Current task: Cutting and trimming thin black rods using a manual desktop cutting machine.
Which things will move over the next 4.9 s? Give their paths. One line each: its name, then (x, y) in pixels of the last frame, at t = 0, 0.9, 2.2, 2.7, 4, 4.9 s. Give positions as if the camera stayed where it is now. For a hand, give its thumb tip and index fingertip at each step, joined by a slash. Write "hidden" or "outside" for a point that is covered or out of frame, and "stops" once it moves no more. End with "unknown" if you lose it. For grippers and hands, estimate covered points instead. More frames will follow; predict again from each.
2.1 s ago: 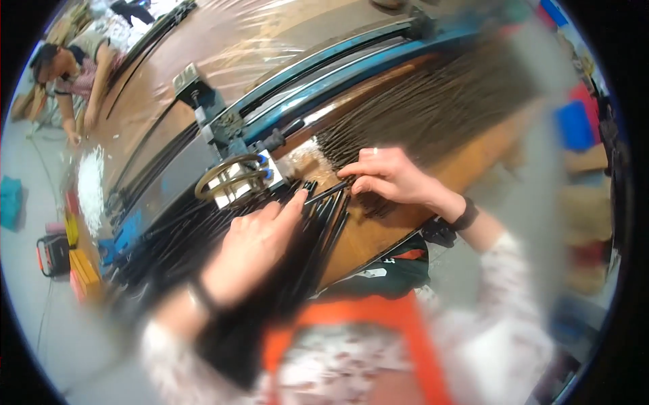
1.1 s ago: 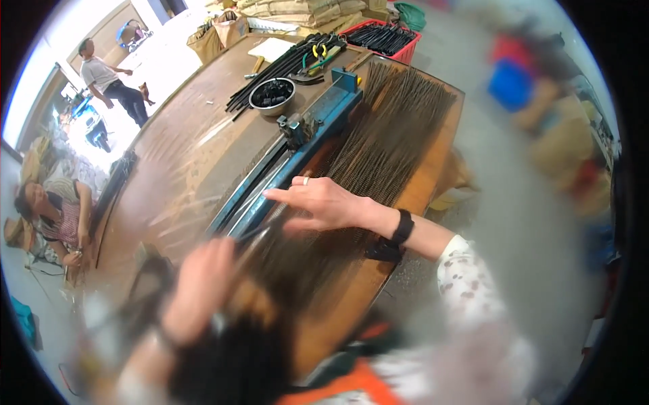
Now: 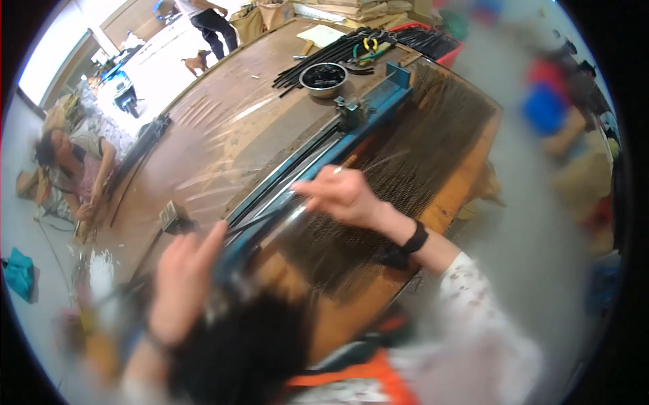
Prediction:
black umbrella shaft rod: (172, 263) (132, 335) (190, 314) (174, 291) (153, 268) (153, 268)
black umbrella shaft rod: hidden hidden hidden hidden (180, 328) (240, 334)
long thin coil spring: (350, 182) (119, 218) (231, 233) (223, 221) hidden hidden
left hand: (204, 261)/(222, 227) (120, 337)/(112, 329) (194, 265)/(192, 264) (189, 260)/(189, 264) (230, 296)/(230, 293) (272, 325)/(278, 301)
right hand: (303, 206)/(288, 194) (185, 260)/(185, 257) (317, 138)/(318, 135) (285, 242)/(269, 231) (290, 254)/(285, 247) (315, 289)/(295, 285)

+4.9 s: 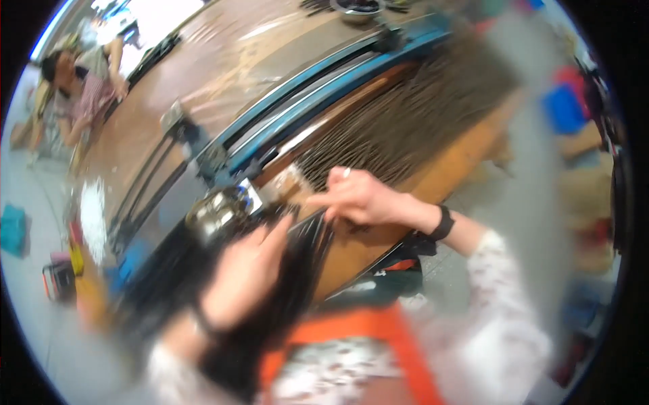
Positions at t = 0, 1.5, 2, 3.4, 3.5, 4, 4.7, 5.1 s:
black umbrella shaft rod: (238, 258) (203, 160) (155, 175) (112, 267) (117, 260) (122, 262) (145, 226) (150, 224)
long thin coil spring: (390, 162) (398, 85) (359, 89) (106, 104) (113, 106) (199, 136) (230, 131) (242, 123)
left hand: (277, 249)/(286, 219) (257, 144)/(283, 101) (204, 159)/(220, 132) (105, 268)/(96, 255) (109, 260)/(100, 248) (124, 249)/(118, 239) (185, 179)/(179, 184) (191, 178)/(182, 180)
right hand: (329, 210)/(309, 201) (378, 98)/(384, 69) (333, 116)/(329, 84) (171, 169)/(173, 164) (175, 170)/(176, 165) (278, 80)/(276, 86) (340, 56)/(338, 53) (353, 60)/(343, 53)

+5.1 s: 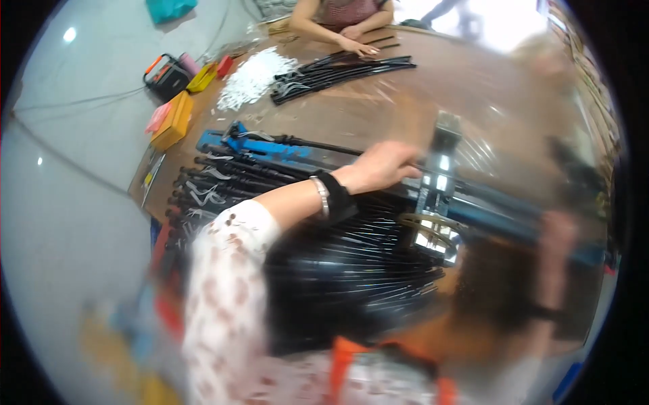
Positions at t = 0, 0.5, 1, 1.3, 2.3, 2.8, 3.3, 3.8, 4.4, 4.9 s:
black umbrella shaft rod: (330, 148) (328, 149) (354, 139) (332, 135) (327, 132) stops
black umbrella shaft rod: hidden hidden hidden hidden hidden (397, 259) (440, 230) (489, 201) (454, 188) (350, 91)
long thin coil spring: hidden hidden hidden hidden (517, 280) (523, 295) (541, 289) (559, 270) (544, 279) (515, 150)
left hand: (417, 173)/(406, 164) (409, 165)/(401, 163) (399, 154)/(395, 152) (364, 161)/(358, 157) (360, 246)/(380, 238) (397, 271)/(417, 262) (463, 244)/(484, 241) (500, 235)/(511, 228) (475, 203)/(494, 202) (377, 105)/(384, 94)
right hand: (545, 221)/(545, 211) (481, 246)/(487, 232) (458, 261)/(469, 231) (469, 253)/(475, 247) (464, 274)/(467, 270) (475, 281)/(478, 276) (515, 276)/(537, 257) (553, 264)/(571, 252) (522, 255)/(533, 241) (521, 223)/(522, 212)

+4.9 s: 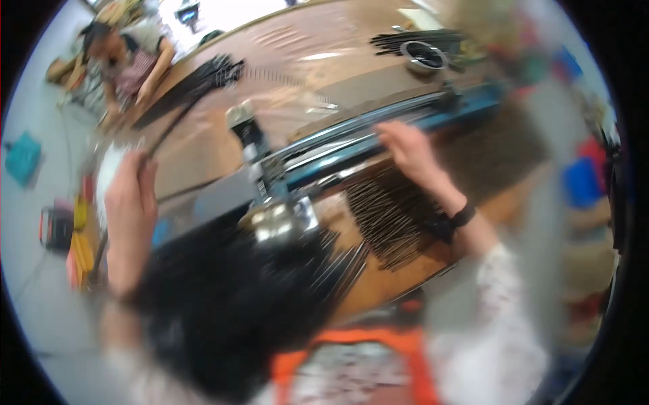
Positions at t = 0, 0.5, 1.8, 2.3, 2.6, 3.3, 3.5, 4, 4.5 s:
black umbrella shaft rod: (137, 170) (107, 256) (163, 216) (180, 204) (194, 198) (189, 197) (203, 186) stops
black umbrella shaft rod: hidden hidden hidden hidden hidden hidden hidden (253, 278) (283, 269)
long thin coil spring: (299, 89) (164, 103) (295, 146) (301, 138) hidden hidden hidden hidden hidden
long thin coil spring: hidden hidden hidden hidden hidden hidden hidden (416, 183) (434, 200)
left hand: (152, 168)/(151, 155) (121, 245)/(116, 236) (245, 173)/(238, 175) (240, 174)/(235, 178) (240, 176)/(234, 179) (206, 214)/(207, 213) (234, 269)/(232, 268) (292, 262)/(297, 245) (341, 251)/(345, 238)
right hand: (376, 136)/(369, 127) (231, 165)/(230, 160) (407, 105)/(408, 103) (361, 185)/(354, 169) (343, 191)/(334, 177) (368, 202)/(367, 195) (363, 199)/(363, 193) (365, 216)/(366, 209) (380, 243)/(365, 220)

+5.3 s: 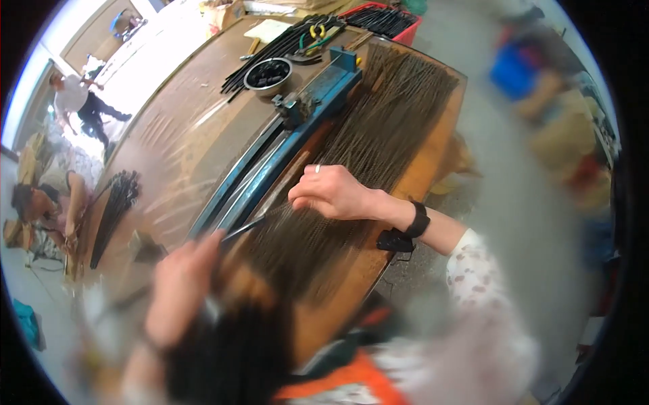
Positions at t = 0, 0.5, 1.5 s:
long thin coil spring: (340, 172) (331, 172) (316, 167)
right hand: (293, 206)/(291, 196) (290, 210)/(287, 204) (294, 208)/(282, 176)

